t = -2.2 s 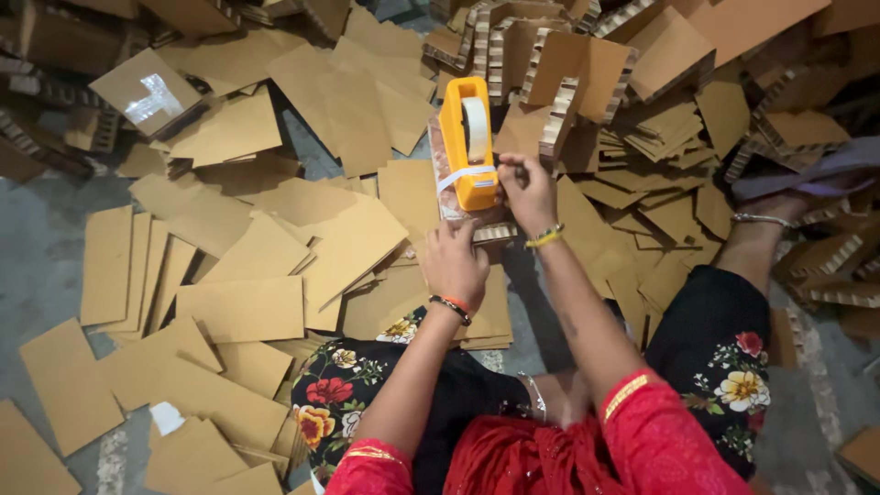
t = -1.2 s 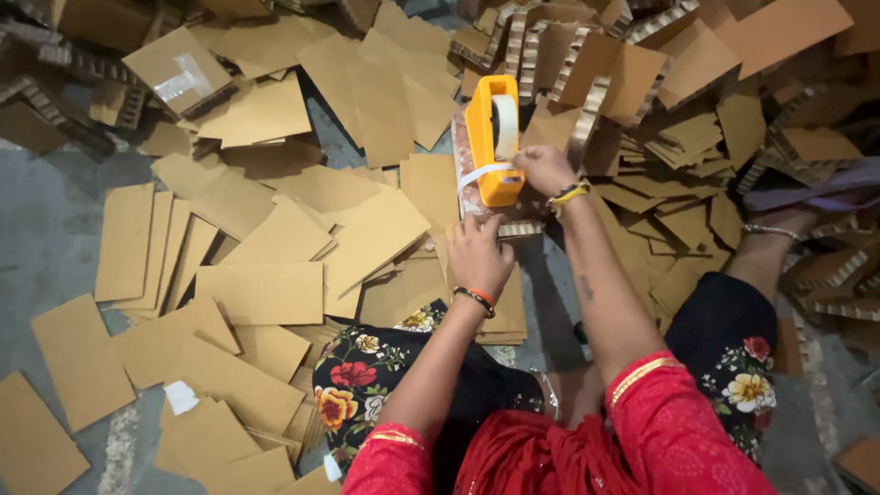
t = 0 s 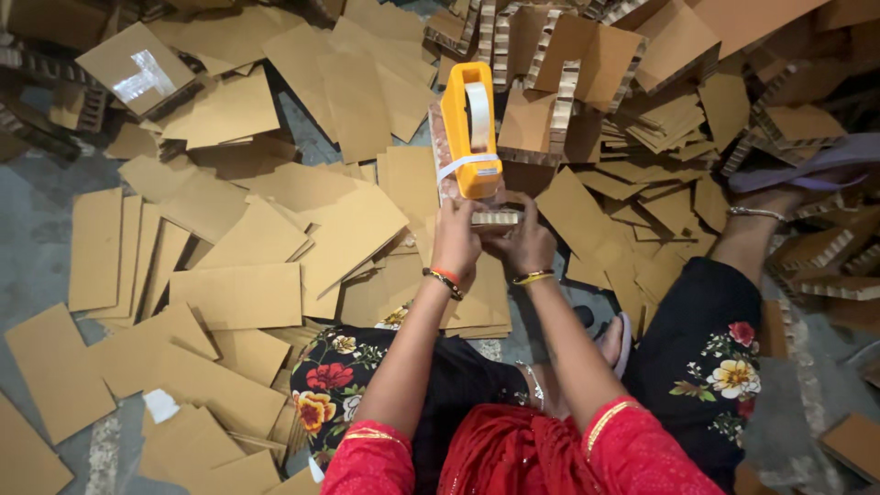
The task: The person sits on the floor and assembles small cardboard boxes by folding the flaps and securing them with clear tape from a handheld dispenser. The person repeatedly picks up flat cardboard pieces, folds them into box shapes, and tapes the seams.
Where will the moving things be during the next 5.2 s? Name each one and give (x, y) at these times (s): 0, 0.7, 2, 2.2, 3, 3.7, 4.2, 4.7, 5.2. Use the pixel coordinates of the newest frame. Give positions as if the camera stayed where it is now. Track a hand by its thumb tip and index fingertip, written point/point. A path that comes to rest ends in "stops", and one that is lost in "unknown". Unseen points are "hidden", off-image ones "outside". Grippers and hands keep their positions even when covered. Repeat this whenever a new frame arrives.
honeycomb cardboard corner piece: (535, 124) (535, 124) (561, 169) (487, 292) (460, 292) (476, 262) (478, 252) (477, 242) (471, 226)
long flat cardboard sheet: (474, 292) (474, 292) (474, 292) (481, 245) (537, 251) (596, 234) (612, 239) (597, 237) hidden
small flat cardboard card: hidden hidden hidden hidden hidden (544, 224) (463, 267) (475, 266) (474, 261)
left hand: (467, 232)/(480, 207) (461, 232)/(467, 208) (441, 239)/(424, 208) (443, 246)/(428, 216) (447, 283)/(441, 257) (453, 257)/(471, 232) (463, 275)/(491, 232) (454, 240)/(472, 222) (458, 232)/(473, 205)
right hand: (483, 237)/(519, 199) (481, 206)/(480, 202) (576, 160)/(596, 161) (506, 276)/(501, 254) (468, 279)/(464, 255) (536, 237)/(560, 208) (462, 269)/(498, 233) (496, 226)/(497, 203) (480, 186)/(487, 203)

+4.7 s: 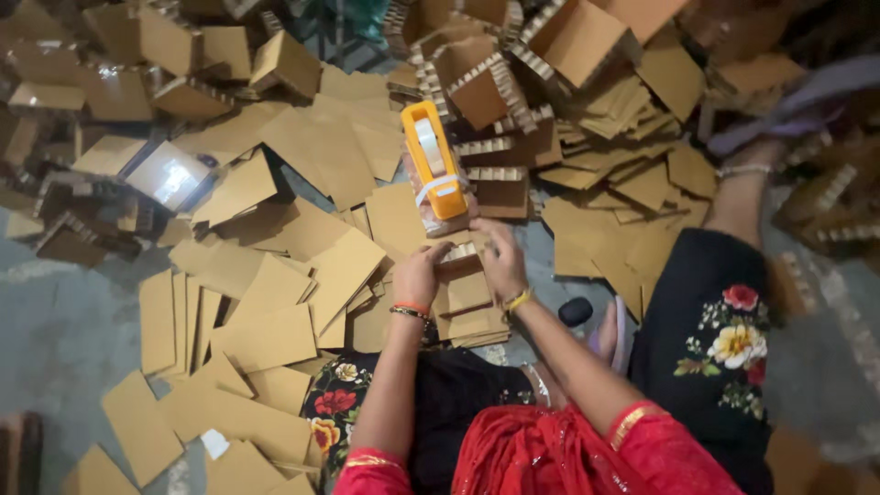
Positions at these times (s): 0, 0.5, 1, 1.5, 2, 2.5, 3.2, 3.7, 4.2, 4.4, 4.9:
honeycomb cardboard corner piece: (461, 264) (454, 250) (463, 246) (473, 250) (477, 238) (462, 256) (458, 250) (464, 244) (494, 253) (500, 257) (470, 250)
long flat cardboard sheet: (458, 243) hidden hidden hidden hidden hidden hidden hidden (434, 243) (440, 259) (440, 242)
small flat cardboard card: (465, 286) (462, 282) (463, 281) (471, 272) (489, 250) (463, 287) (463, 276) (463, 276) hidden hidden hidden
left hand: (441, 266)/(454, 246) (442, 258)/(448, 231) (444, 255)/(449, 228) (445, 251)/(451, 235) (456, 254)/(446, 240) (451, 261)/(434, 233) (444, 250)/(442, 232) (443, 251)/(445, 230) (467, 261)/(478, 243) (478, 272)/(495, 254) (468, 261)/(451, 229)
right hand: (479, 244)/(474, 224) (448, 212)/(461, 226) (458, 252)/(478, 231) (465, 228)/(469, 227) (517, 242)/(508, 235) (467, 252)/(461, 232) (466, 229)/(471, 239) (462, 244)/(476, 221) (497, 235)/(497, 236) (513, 231)/(512, 222) (482, 260)/(481, 238)

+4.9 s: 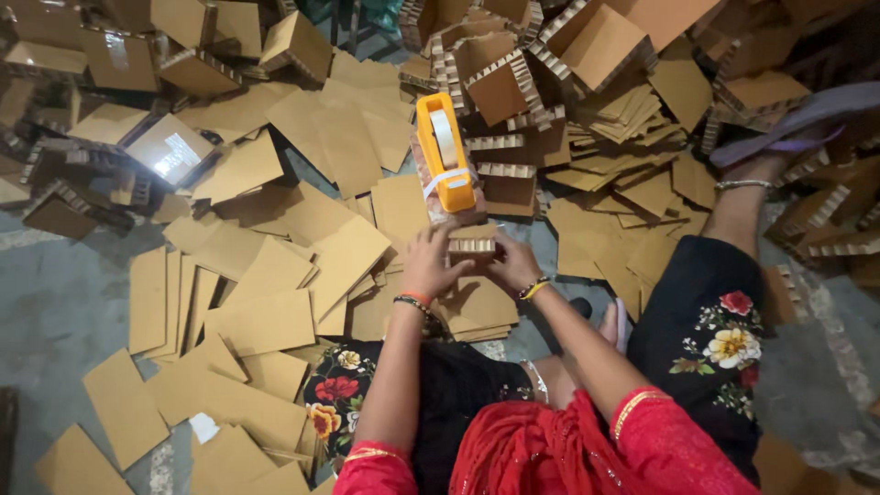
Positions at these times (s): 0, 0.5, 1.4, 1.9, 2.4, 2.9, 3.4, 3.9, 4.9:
honeycomb cardboard corner piece: (472, 249) (466, 241) (469, 234) (499, 256) (344, 164) (102, 225) stops
honeycomb cardboard corner piece: (506, 188) (506, 188) (506, 188) (506, 188) (506, 188) (501, 273) (480, 295) (488, 276) (490, 258)
long flat cardboard sheet: hidden hidden hidden (468, 273) (468, 273) (468, 273) (453, 240) (455, 221) (460, 222)
left hand: (471, 259)/(459, 225) (468, 245)/(458, 230) (457, 248)/(452, 223) (481, 264)/(486, 241) (375, 231)/(368, 215) (452, 250)/(444, 242) (466, 241)/(457, 245) (476, 266)/(476, 249) (479, 265)/(488, 247)
right hand: (483, 259)/(484, 238) (449, 166)/(462, 171) (468, 245)/(478, 215) (494, 242)/(490, 242) (523, 190)/(536, 164) (538, 254)/(533, 234) (499, 286)/(498, 265) (552, 257)/(564, 244) (500, 301)/(511, 270)

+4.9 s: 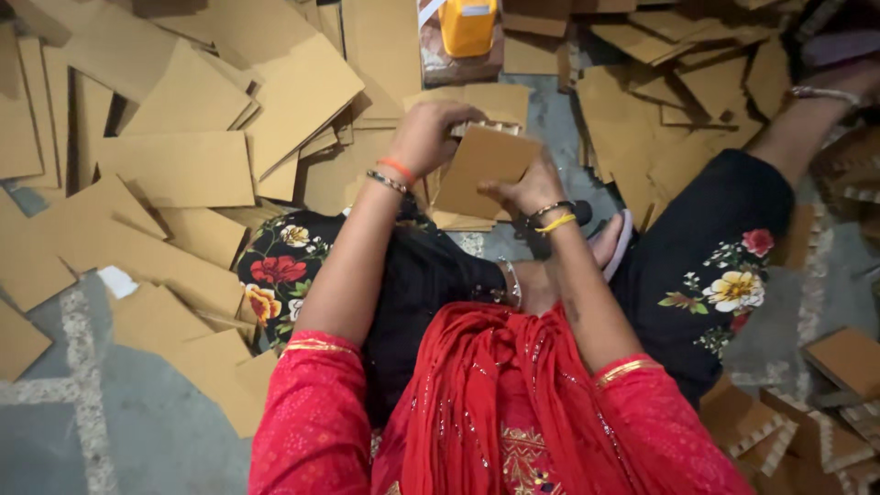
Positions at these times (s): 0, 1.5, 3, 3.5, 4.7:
honeycomb cardboard corner piece: (484, 135) (471, 136) (470, 104) (471, 109) (473, 123)
long flat cardboard sheet: (481, 104) (599, 86) hidden hidden hidden
small flat cardboard card: (484, 173) (465, 172) (465, 150) (471, 149) (466, 170)
left hand: (466, 139)/(482, 117) (444, 138)/(460, 109) (459, 117)/(457, 85) (452, 115)/(464, 84) (467, 134)/(464, 79)
right hand: (483, 186)/(503, 149) (503, 144)/(528, 107) (473, 115)/(484, 131) (473, 70)/(475, 65) (479, 126)/(484, 90)

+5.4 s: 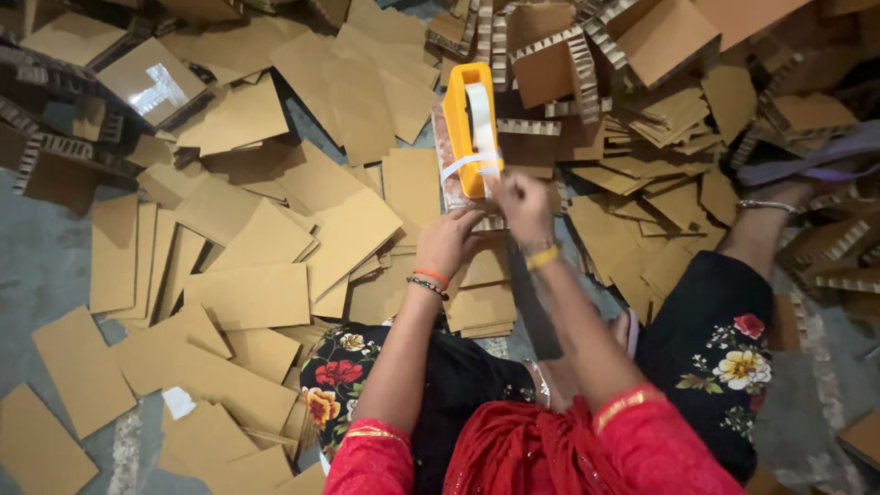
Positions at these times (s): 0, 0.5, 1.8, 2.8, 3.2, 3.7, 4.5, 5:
honeycomb cardboard corner piece: (484, 234) (492, 228) (530, 249) (484, 228) (490, 226) (506, 241) (193, 71) (247, 47)
honeycomb cardboard corner piece: (547, 71) (547, 71) (547, 71) (547, 71) (547, 71) (547, 71) (547, 71) (503, 276)
long flat cardboard sheet: hidden hidden hidden hidden hidden (486, 276) (486, 276) (471, 237)
left hand: (480, 236)/(482, 213) (483, 235)/(485, 213) (508, 254)/(518, 220) (480, 238)/(483, 223) (482, 237)/(487, 222) (487, 247)/(500, 221) (382, 197)/(372, 181) (455, 227)/(442, 217)
right hand: (493, 185)/(501, 200) (503, 240)/(518, 227) (517, 257)/(522, 233) (499, 247)/(506, 257) (496, 231)/(509, 205) (510, 222)/(505, 222) (561, 148)/(570, 125) (532, 260)/(528, 235)

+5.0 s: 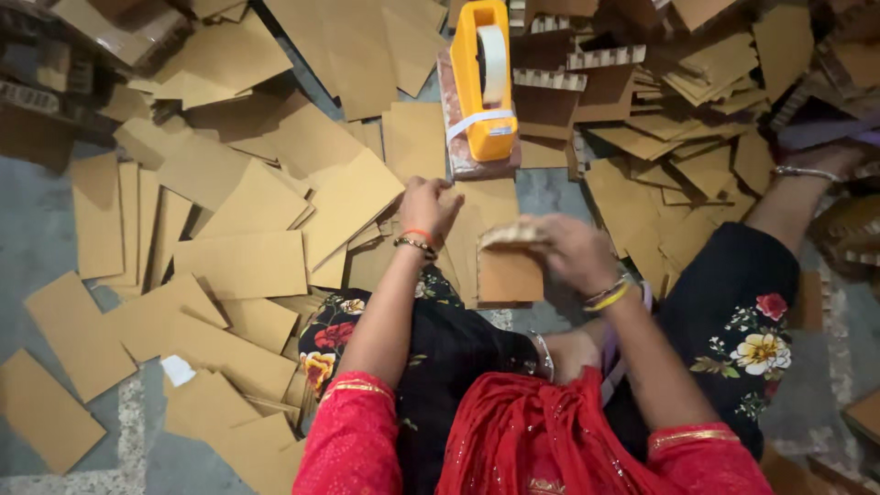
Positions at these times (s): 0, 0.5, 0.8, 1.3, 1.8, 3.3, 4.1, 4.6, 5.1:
honeycomb cardboard corner piece: (510, 261) (489, 262) (489, 259) (498, 247) (496, 246) (487, 223) (490, 205) stops
long flat cardboard sheet: (477, 213) (484, 201) (494, 198) (493, 195) (498, 194) (482, 199) hidden hidden hidden
small flat cardboard card: hidden hidden hidden (602, 182) (602, 182) (483, 252) (486, 239) stops
left hand: (461, 199)/(447, 188) (461, 189)/(450, 181) (482, 250)/(468, 219) (473, 234)/(483, 208) (468, 233)/(483, 209) (460, 227)/(478, 205) (459, 210)/(476, 181) (463, 201)/(481, 182) (465, 203)/(481, 181)
right hand: (541, 240)/(539, 213) (506, 258)/(492, 231) (493, 248)/(488, 220) (587, 212)/(614, 179) (571, 210)/(622, 162) (484, 242)/(507, 209) (504, 115)/(509, 108) (497, 227)/(504, 241) (486, 175)/(498, 155)

